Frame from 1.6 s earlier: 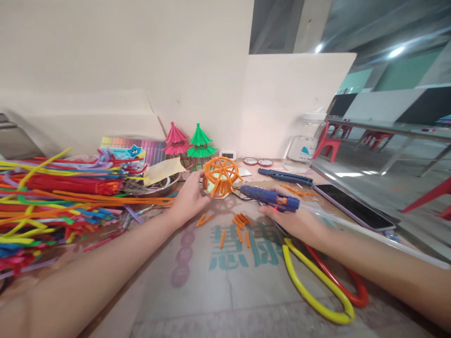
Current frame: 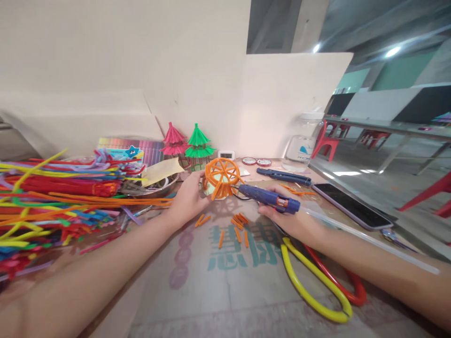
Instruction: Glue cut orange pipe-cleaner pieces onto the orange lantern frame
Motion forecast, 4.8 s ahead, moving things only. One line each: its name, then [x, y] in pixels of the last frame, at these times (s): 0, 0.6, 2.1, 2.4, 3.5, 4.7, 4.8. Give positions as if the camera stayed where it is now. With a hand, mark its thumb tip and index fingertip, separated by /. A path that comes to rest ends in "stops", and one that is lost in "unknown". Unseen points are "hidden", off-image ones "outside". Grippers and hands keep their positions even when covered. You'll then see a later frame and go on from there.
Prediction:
blue hot glue gun: [268, 197] [269, 198] [265, 195] [272, 168] [249, 164] stops
right hand: [257, 207]/[261, 201] [257, 206]/[259, 199] [257, 204]/[260, 203] [264, 172]/[261, 181] [272, 173]/[274, 176] [251, 191]/[251, 187] [247, 193]/[249, 192]

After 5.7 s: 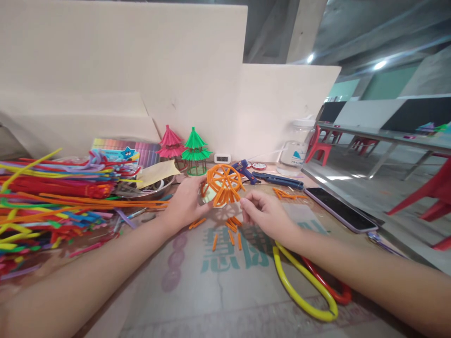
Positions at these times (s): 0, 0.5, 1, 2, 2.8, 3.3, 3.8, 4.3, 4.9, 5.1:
right hand: [240, 200]/[244, 211] [236, 203]/[240, 212] [235, 201]/[240, 213] [241, 211]/[234, 194] [241, 203]/[237, 192] [234, 228]/[236, 233] [241, 237]/[248, 239] [251, 192]/[254, 203] [235, 229]/[224, 229] [233, 229]/[231, 230]

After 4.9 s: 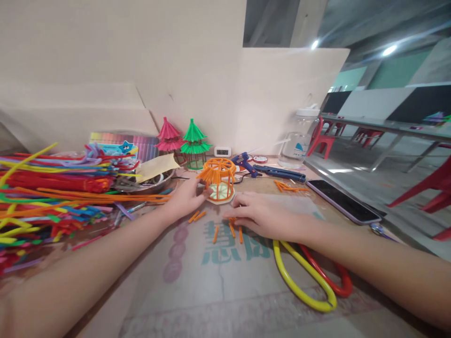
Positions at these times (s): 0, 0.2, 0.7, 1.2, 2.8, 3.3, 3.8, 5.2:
orange pipe-cleaner lantern frame: [219, 180] [220, 180] [219, 180] [216, 179] [207, 176] [206, 175] [206, 175] [210, 175]
blue hot glue gun: [243, 161] [243, 161] [243, 161] [243, 161] [252, 167] [248, 176] hidden [252, 181]
left hand: [212, 190]/[211, 182] [213, 190]/[211, 181] [213, 190]/[211, 181] [211, 189]/[209, 182] [200, 183]/[203, 179] [198, 187]/[202, 175] stops
right hand: [235, 222]/[225, 222] [233, 222]/[231, 223] [238, 211]/[242, 218] [240, 207]/[242, 211] [240, 178]/[241, 180] [235, 185]/[241, 186] unknown

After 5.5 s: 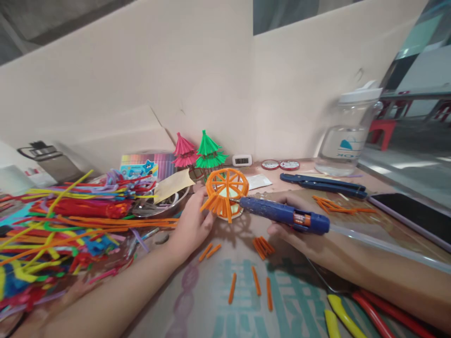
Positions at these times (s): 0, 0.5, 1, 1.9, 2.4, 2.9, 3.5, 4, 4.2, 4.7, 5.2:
right hand: [262, 225]/[272, 219] [261, 230]/[271, 219] [259, 230]/[269, 220] [262, 233]/[271, 225] [264, 232]/[271, 222] [262, 235]/[269, 218] [260, 232]/[266, 217] [261, 227]/[266, 216] [263, 228]/[269, 219] [263, 231]/[269, 217] [261, 234]/[267, 218]

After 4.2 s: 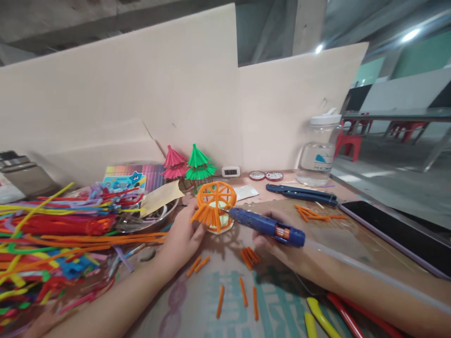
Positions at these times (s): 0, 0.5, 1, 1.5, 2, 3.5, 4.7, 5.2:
blue hot glue gun: [264, 225] [264, 227] [264, 230] [265, 228] [266, 224] [265, 229] [268, 223] [277, 182]
left hand: [205, 221]/[210, 205] [205, 221]/[210, 207] [204, 223]/[211, 205] [207, 222]/[213, 210] [209, 222]/[213, 207] [212, 220]/[212, 208] stops
right hand: [250, 238]/[255, 230] [250, 241]/[256, 228] [248, 244]/[254, 229] [251, 240]/[255, 229] [251, 236]/[256, 225] [251, 240]/[257, 225] [255, 233]/[258, 222] [269, 187]/[274, 192]

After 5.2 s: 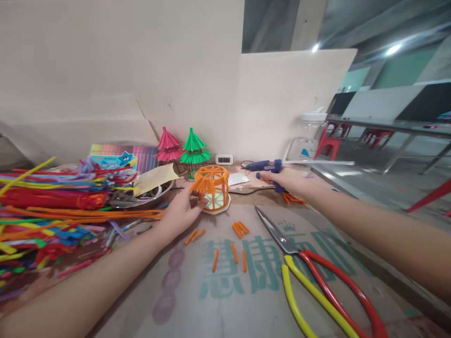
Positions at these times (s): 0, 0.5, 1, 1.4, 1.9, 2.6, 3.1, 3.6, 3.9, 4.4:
orange pipe-cleaner lantern frame: [212, 189] [220, 194] stops
blue hot glue gun: [266, 168] [249, 170] stops
short orange pipe-cleaner piece: hidden hidden hidden [245, 229] [245, 218] [242, 198] [240, 201] [238, 203] [237, 204] [230, 211]
left hand: [208, 199]/[206, 190] [213, 206]/[210, 203] [214, 206]/[212, 189] [214, 207]/[212, 190] [215, 207]/[213, 189] [213, 208]/[212, 195] [213, 210]/[216, 197] [213, 211]/[218, 196] [213, 211]/[217, 200] [213, 212]/[217, 196]
right hand: [259, 173]/[262, 179] [247, 180]/[252, 177] [270, 194]/[272, 199] [247, 236]/[246, 232] [251, 221]/[248, 221] [243, 206]/[247, 210] [241, 212]/[244, 220] [238, 215]/[239, 222] [236, 213]/[236, 223] [234, 213]/[240, 231]

